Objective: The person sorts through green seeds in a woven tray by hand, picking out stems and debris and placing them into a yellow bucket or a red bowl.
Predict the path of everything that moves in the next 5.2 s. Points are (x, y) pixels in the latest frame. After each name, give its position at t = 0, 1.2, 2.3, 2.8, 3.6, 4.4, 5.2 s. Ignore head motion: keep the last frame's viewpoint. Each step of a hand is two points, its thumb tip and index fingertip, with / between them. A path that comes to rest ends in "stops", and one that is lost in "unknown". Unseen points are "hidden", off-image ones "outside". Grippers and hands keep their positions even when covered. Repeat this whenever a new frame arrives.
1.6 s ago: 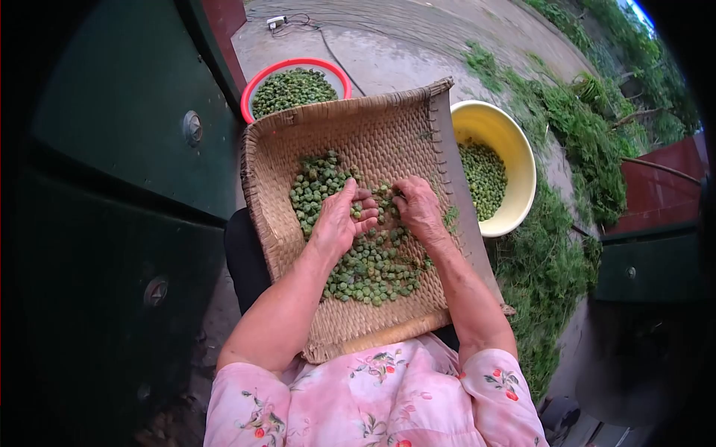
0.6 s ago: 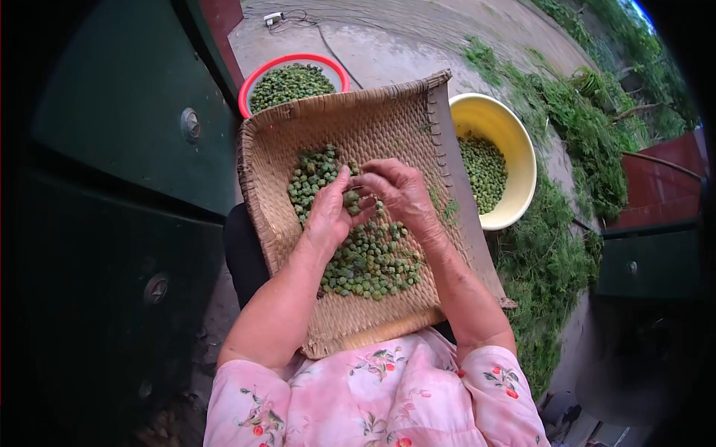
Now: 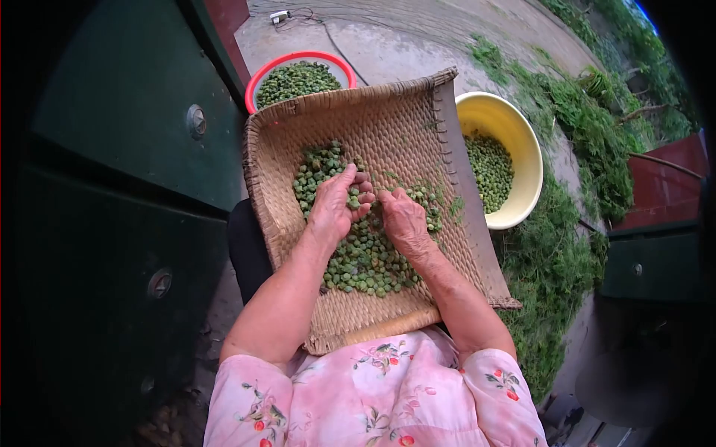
handful of green seeds: (354, 198) (361, 200) (371, 212) (373, 213) (370, 206) (373, 208) (378, 196)
left hand: (350, 162)/(363, 176) (357, 165)/(370, 183) (384, 188)/(385, 192) (387, 190)/(387, 196) (376, 179)/(379, 189) (377, 176)/(384, 192) (370, 162)/(387, 181)
right hand: (386, 208)/(386, 202) (403, 181)/(403, 171) (424, 188)/(425, 181) (396, 192)/(393, 186) (423, 199)/(424, 189) (429, 207)/(430, 197) (403, 190)/(386, 199)

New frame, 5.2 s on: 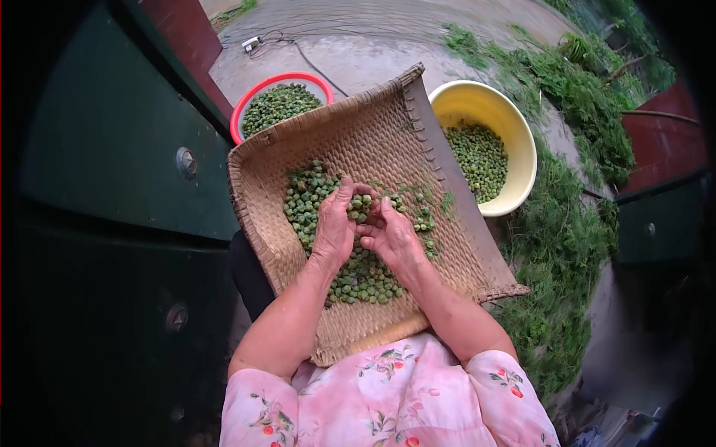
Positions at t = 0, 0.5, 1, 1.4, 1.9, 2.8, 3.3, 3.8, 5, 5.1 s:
handful of green seeds: (359, 208) (377, 222) (381, 225) (420, 205) hidden hidden hidden hidden hidden hidden
left hand: (344, 177)/(367, 191) (367, 185)/(386, 200) (372, 192)/(383, 200) (349, 182)/(363, 191) (339, 179)/(351, 188) (346, 180)/(354, 189) (350, 182)/(356, 191) (350, 184)/(356, 192) (371, 198)/(372, 204) (365, 194)/(368, 201)
right hand: (387, 197)/(371, 208) (397, 193)/(375, 199) (398, 195)/(378, 205) (448, 182)/(421, 186) (509, 174)/(489, 174) (423, 196)/(427, 189) (408, 199)/(411, 195) (424, 191)/(423, 185) (378, 207)/(375, 197) (395, 192)/(389, 189)

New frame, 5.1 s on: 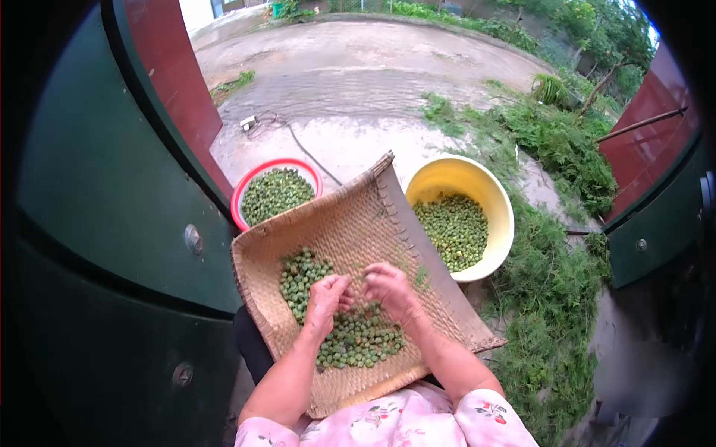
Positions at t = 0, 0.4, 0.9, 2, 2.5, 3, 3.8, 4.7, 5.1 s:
handful of green seeds: hidden (377, 282) (389, 286) hidden (399, 280) (393, 276) (366, 277) (445, 247) (456, 242)
left hand: (346, 276)/(349, 282) (333, 270)/(338, 278) (335, 271)/(339, 277) (336, 273)/(339, 279) (336, 273)/(339, 280) (338, 275)/(340, 279) (368, 293)/(361, 290) (361, 290)/(363, 294) (370, 297)/(370, 301)
right hand: (371, 273)/(366, 271) (375, 277)/(375, 271) (380, 274)/(380, 270) (390, 293)/(383, 286) (394, 270)/(395, 267) (393, 263)/(389, 265) (371, 267)/(369, 263) (453, 235)/(445, 238) (487, 219)/(481, 219)

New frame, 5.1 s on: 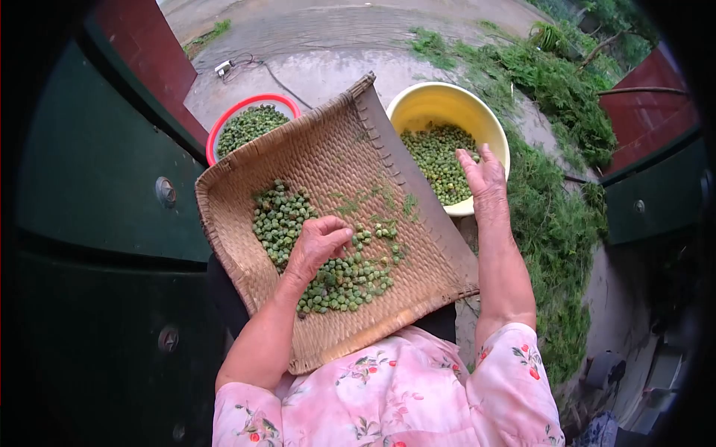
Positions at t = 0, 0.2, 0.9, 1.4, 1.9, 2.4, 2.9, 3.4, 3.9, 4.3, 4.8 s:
small bunch of green seeds: hidden hidden hidden hidden (366, 234) (390, 230) (391, 225) (396, 222) (390, 230) hidden hidden
left hand: (350, 230)/(349, 235) (344, 225)/(344, 230) (310, 197)/(315, 201) (316, 204)/(321, 204) (350, 231)/(355, 224) (333, 219)/(336, 217) (331, 218)/(334, 215) (330, 219)/(333, 216) stops
right hand: (483, 146)/(475, 146) (460, 162)/(457, 159) (487, 148)/(480, 151) (395, 236)/(395, 218) (373, 238)/(368, 218) (387, 234)/(388, 224) (393, 225)/(386, 216) (393, 216)/(393, 210) (387, 220)/(387, 214) (465, 167)/(456, 163) (399, 250)/(389, 244)

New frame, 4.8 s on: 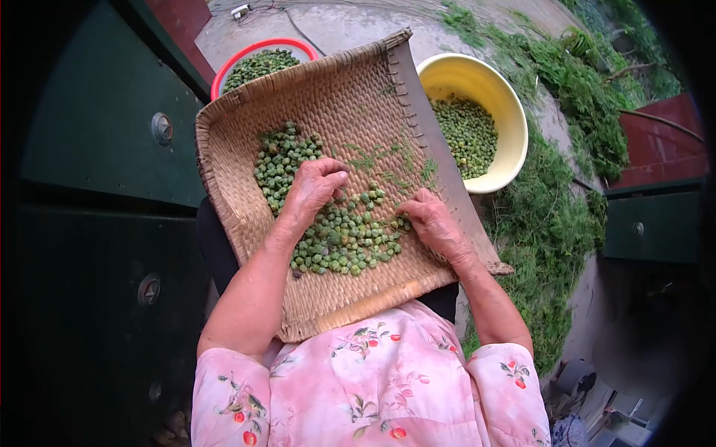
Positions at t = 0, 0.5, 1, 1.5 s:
right hand: (413, 217)/(404, 208) (426, 206)/(421, 195) (413, 212)/(412, 206) (396, 224)/(400, 216)

